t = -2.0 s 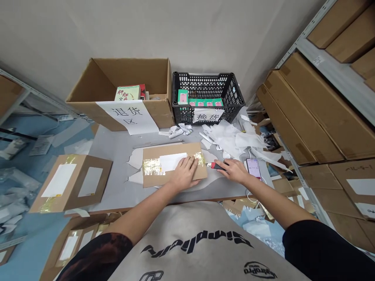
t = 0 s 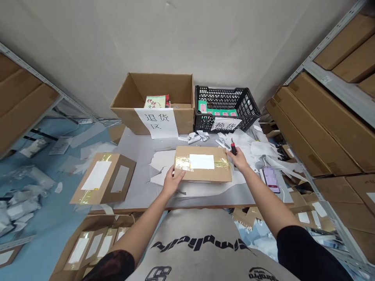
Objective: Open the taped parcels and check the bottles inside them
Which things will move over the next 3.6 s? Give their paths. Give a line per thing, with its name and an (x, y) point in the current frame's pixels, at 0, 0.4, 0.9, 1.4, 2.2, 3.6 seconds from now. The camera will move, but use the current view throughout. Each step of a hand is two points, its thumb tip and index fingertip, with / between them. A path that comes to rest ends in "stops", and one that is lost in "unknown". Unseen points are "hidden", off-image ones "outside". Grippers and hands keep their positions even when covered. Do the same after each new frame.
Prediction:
taped cardboard parcel with white label: (203, 164) (205, 161) (197, 158) (191, 162) (199, 161) (198, 163)
red and black utility knife: (235, 155) (233, 154) (227, 161) (223, 152) (233, 178) (238, 169)
left hand: (184, 170)/(179, 164) (188, 158)/(178, 156) (192, 152)/(190, 144) (187, 153)/(188, 146) (209, 184)/(221, 157) (213, 184)/(221, 156)

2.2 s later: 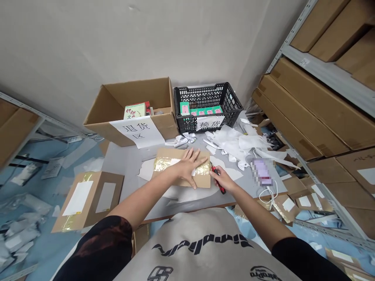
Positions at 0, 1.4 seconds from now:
red and black utility knife: (218, 179) (222, 169)
right hand: (210, 172)/(214, 173) (212, 167)/(209, 163)

